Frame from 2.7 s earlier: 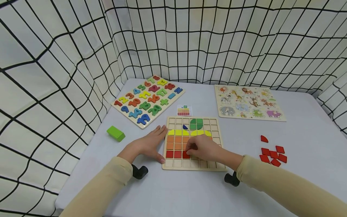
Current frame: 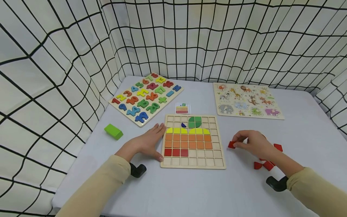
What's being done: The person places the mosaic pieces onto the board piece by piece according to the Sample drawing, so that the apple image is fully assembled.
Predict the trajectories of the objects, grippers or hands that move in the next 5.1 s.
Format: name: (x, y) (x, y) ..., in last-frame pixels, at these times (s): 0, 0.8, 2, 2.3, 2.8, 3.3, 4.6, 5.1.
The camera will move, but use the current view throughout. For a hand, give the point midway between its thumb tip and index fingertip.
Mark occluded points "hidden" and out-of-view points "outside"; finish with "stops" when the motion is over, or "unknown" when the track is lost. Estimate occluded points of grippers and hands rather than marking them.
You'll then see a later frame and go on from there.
red square tile: (232, 145) (193, 153) stops
red square tile: (278, 147) (278, 147) (278, 147) (278, 147) (278, 147) (273, 142) (202, 154) (201, 154)
right hand: (225, 144) (187, 151) (213, 143) (248, 137) (269, 146) (265, 143) (195, 152) (197, 151)

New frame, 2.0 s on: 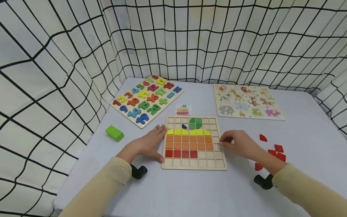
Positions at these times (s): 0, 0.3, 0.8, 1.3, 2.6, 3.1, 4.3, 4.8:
red square tile: (279, 148) (279, 148) (279, 147) (274, 143) (203, 155) stops
red square tile: (273, 153) (273, 153) (273, 153) (273, 153) (273, 153) (273, 153) (274, 153) (251, 145)
right hand: (214, 144) (249, 138) (270, 147) (266, 144) (196, 153) (197, 152) (265, 153) (245, 144)

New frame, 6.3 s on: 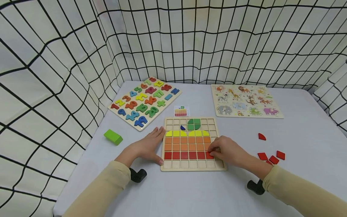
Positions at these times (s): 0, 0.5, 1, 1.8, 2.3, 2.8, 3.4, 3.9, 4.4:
red quarter-circle tile: (258, 166) (258, 166) (258, 166) (251, 159) (225, 153) (197, 152) (176, 156) (167, 164) (167, 163)
right hand: (203, 154) (219, 150) (245, 158) (240, 161) (212, 157) (187, 153) (167, 154) (160, 161) (161, 163)

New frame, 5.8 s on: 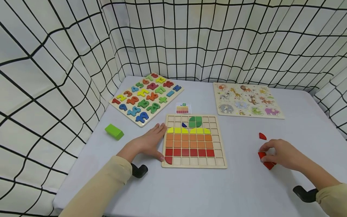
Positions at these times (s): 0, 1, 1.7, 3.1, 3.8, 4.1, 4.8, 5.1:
red square tile: (262, 156) (218, 149) (179, 160) stops
red square tile: (269, 165) (269, 165) (269, 165) (269, 165) (269, 165) (269, 165) (267, 163) (251, 154)
right hand: (252, 156) (211, 148) (172, 157) (168, 161) (208, 147) (241, 148) (258, 165) (244, 156)

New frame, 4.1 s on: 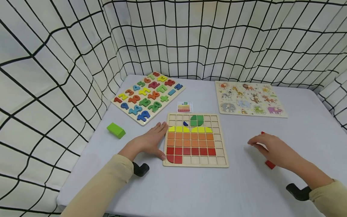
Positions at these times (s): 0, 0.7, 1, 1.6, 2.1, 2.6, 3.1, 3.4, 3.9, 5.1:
red square tile: (270, 165) (269, 162) (253, 154) (198, 154) (187, 160) stops
red square tile: (276, 159) (276, 159) (276, 159) (276, 159) (276, 159) (276, 159) (276, 159) (276, 159) (276, 159) (236, 148)
right hand: (243, 147) (260, 164) (245, 156) (192, 152) (180, 157) (180, 157) (188, 156) (217, 145) (262, 153) (228, 149)

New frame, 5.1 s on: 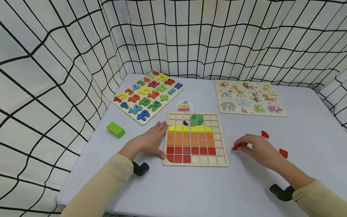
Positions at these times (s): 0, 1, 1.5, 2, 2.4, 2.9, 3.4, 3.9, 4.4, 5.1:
red square tile: (236, 147) (196, 159) stops
red square tile: (284, 153) (284, 153) (284, 153) (283, 153) (283, 153) (281, 152) (237, 147) (206, 158) stops
right hand: (229, 148) (189, 158) (192, 156) (246, 142) (276, 149) (273, 151) (231, 147) (200, 156) (198, 157) (220, 144)

